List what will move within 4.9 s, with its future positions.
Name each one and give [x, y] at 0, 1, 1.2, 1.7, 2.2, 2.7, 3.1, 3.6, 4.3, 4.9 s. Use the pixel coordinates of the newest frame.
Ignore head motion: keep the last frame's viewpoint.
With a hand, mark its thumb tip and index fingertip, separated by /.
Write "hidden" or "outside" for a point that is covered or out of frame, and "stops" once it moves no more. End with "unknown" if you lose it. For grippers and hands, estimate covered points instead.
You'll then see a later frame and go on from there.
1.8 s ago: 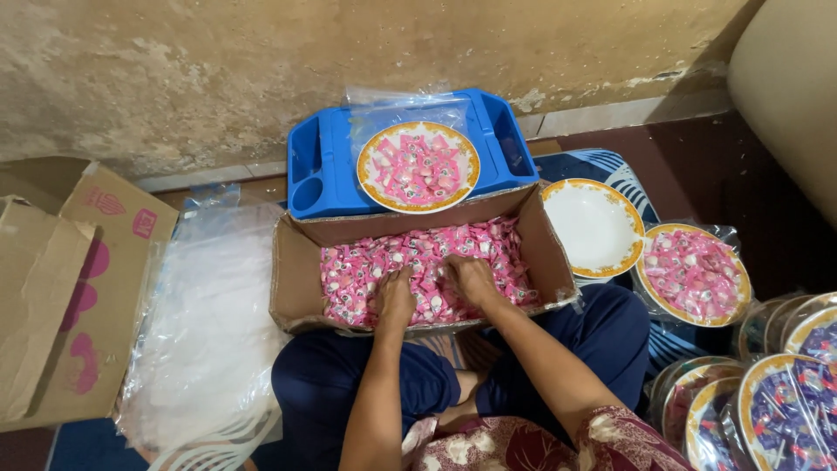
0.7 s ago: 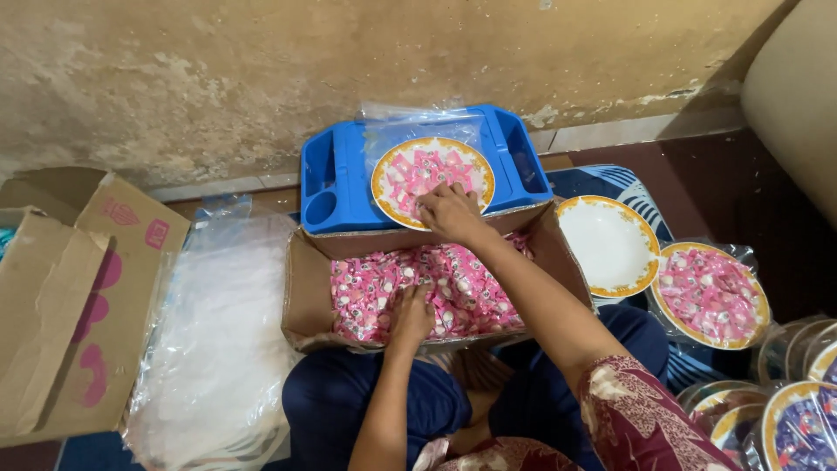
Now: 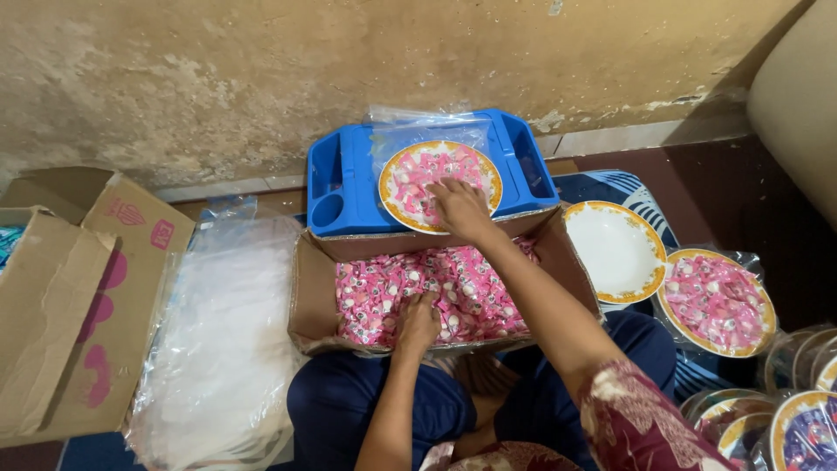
pink wrapped candies: hidden hidden [428, 295] [423, 211] hidden hidden hidden hidden hidden hidden
pink wrapped candies: hidden hidden [472, 289] [484, 212] hidden hidden hidden hidden hidden hidden
left hand: [434, 312]/[437, 299] [432, 322]/[436, 304] [430, 320]/[435, 302] [425, 222]/[431, 212] [425, 294]/[422, 277] [439, 317]/[437, 309] [433, 314]/[435, 292] [436, 253]/[442, 251] [438, 313]/[435, 291] [425, 309]/[429, 279]
right hand: [434, 203]/[425, 190] [475, 309]/[462, 295] [475, 297]/[467, 287] [479, 225]/[472, 205] [478, 297]/[472, 280] [474, 329]/[465, 309] [475, 307]/[462, 286] [477, 239]/[474, 237] [472, 315]/[467, 293] [472, 307]/[466, 286]

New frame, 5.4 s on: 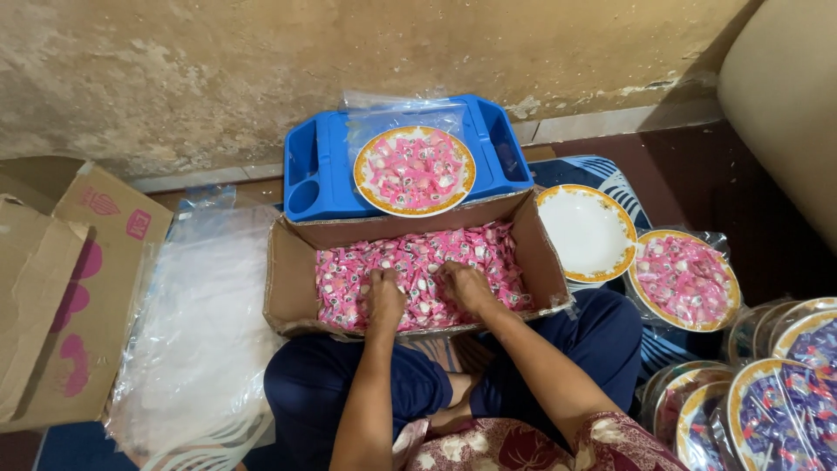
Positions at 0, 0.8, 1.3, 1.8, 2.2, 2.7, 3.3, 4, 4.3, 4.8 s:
pink wrapped candies: hidden hidden hidden hidden [400, 275] [393, 178] hidden hidden hidden hidden
pink wrapped candies: hidden hidden hidden hidden [434, 280] [441, 182] hidden hidden hidden hidden
pink wrapped candies: hidden hidden hidden hidden hidden hidden hidden hidden [442, 275] [449, 191]
left hand: [395, 295]/[397, 278] [384, 220]/[390, 202] [411, 307]/[412, 287] [404, 295]/[410, 280] [400, 291]/[404, 278] [393, 200]/[396, 170] [418, 306]/[414, 286] [396, 285]/[398, 261] [405, 291]/[403, 274] [395, 209]/[408, 186]
right hand: [447, 282]/[442, 277] [454, 202]/[448, 197] [453, 317]/[448, 302] [440, 291]/[436, 278] [438, 293]/[427, 283] [448, 190]/[431, 173] [454, 306]/[451, 288] [444, 272]/[441, 264] [438, 284]/[436, 280] [447, 200]/[443, 196]

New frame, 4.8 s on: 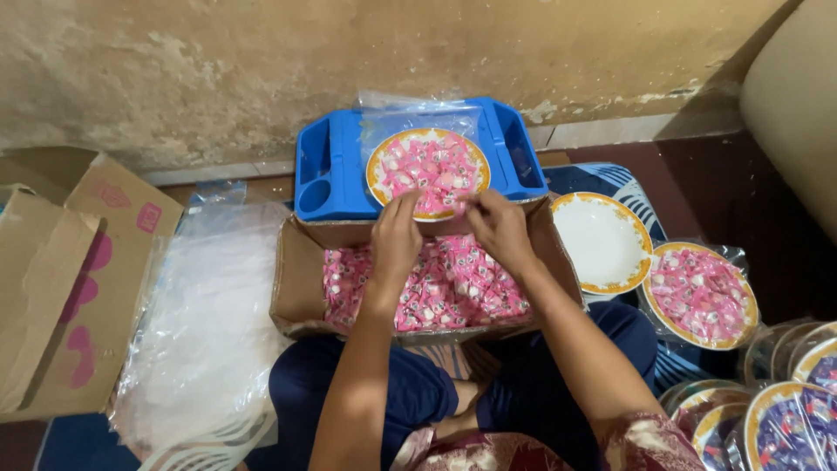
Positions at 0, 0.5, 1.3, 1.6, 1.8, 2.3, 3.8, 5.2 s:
left hand: [410, 216]/[424, 194] [405, 280]/[406, 266] [420, 292]/[424, 277] [421, 295]/[426, 281] [421, 295]/[426, 283] [417, 311]/[418, 292] [389, 204]/[393, 188] [413, 288]/[409, 278]
right hand: [464, 210]/[460, 206] [407, 193]/[412, 177] [406, 191]/[407, 173] [428, 194]/[423, 184] [464, 207]/[452, 205] [458, 318]/[453, 295] [483, 192]/[475, 181] [454, 291]/[446, 281]

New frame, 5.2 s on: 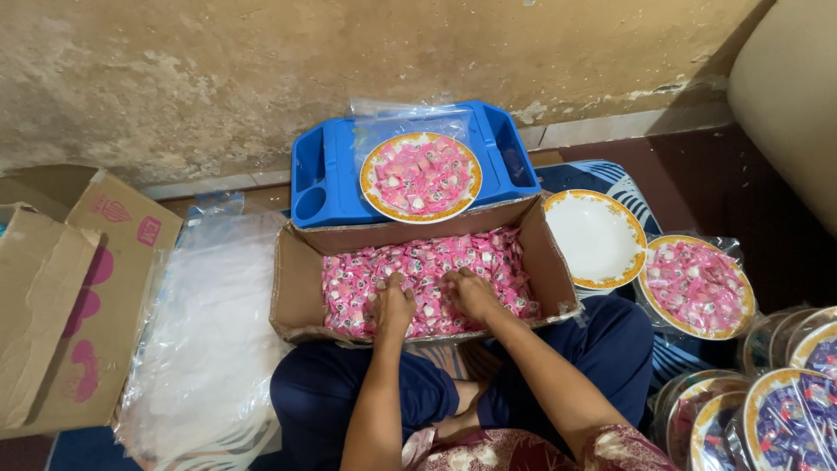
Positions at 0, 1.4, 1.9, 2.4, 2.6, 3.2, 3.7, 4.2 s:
pink wrapped candies: hidden hidden [413, 284] [408, 188] hidden hidden hidden hidden
pink wrapped candies: hidden hidden [452, 272] [435, 188] [423, 183] hidden hidden hidden
left hand: [410, 292]/[406, 282] [422, 306]/[425, 297] [417, 292]/[417, 284] [409, 197]/[410, 178] [392, 222]/[397, 210] [419, 304]/[421, 290] [412, 305]/[410, 283] [413, 310]/[416, 302]
right hand: [451, 293]/[442, 283] [464, 315]/[456, 302] [455, 290]/[445, 270] [433, 191]/[428, 184] [428, 189]/[417, 179] [406, 200]/[403, 186] [457, 270]/[452, 265] [465, 310]/[458, 290]

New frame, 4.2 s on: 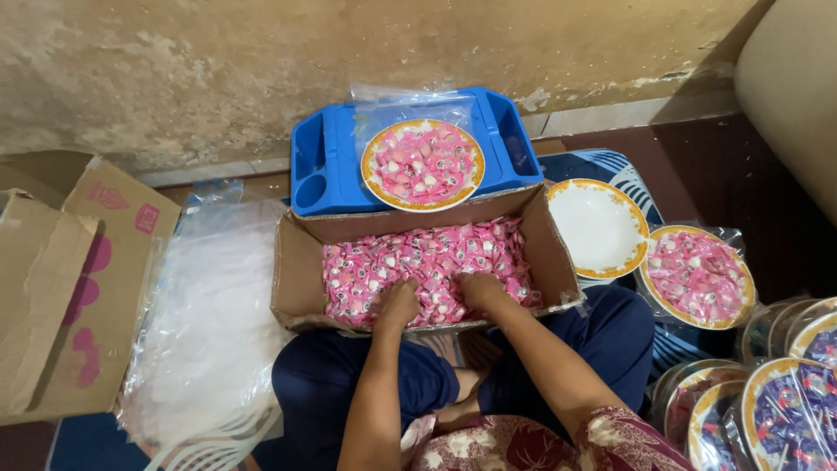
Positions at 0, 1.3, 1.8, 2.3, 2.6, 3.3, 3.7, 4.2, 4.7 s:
left hand: [414, 299]/[417, 291] [379, 234]/[385, 222] [419, 303]/[424, 290] [415, 291]/[422, 278] [407, 274]/[412, 257] [380, 233]/[383, 217] [406, 272]/[408, 259] [407, 273]/[407, 261] [418, 293]/[421, 285]
right hand: [466, 299]/[458, 279] [477, 221]/[474, 219] [466, 302]/[458, 286] [459, 283]/[455, 268] [454, 271]/[444, 261] [406, 193]/[400, 179] [396, 185]/[401, 169] [439, 210]/[430, 206] [457, 295]/[459, 285]

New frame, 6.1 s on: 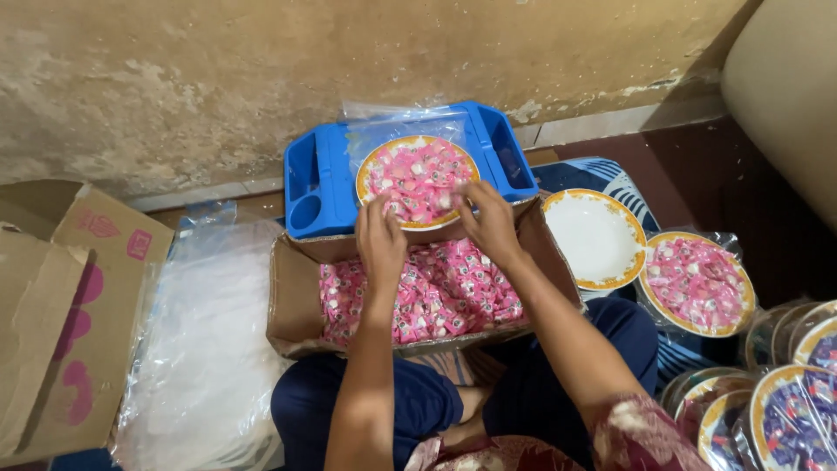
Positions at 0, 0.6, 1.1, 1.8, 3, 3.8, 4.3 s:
pink wrapped candies: hidden hidden hidden hidden hidden [415, 296] [406, 204]
pink wrapped candies: hidden hidden hidden hidden hidden [452, 293] [453, 203]
left hand: [391, 212]/[391, 197] [425, 317]/[428, 300] [422, 304]/[425, 300] [415, 299]/[423, 296] [415, 318]/[420, 306] [423, 313]/[422, 300] [411, 220]/[414, 202]
right hand: [455, 204]/[449, 195] [454, 322]/[454, 317] [444, 305]/[441, 295] [444, 294]/[440, 289] [461, 322]/[456, 306] [450, 305]/[445, 298] [455, 212]/[443, 200]

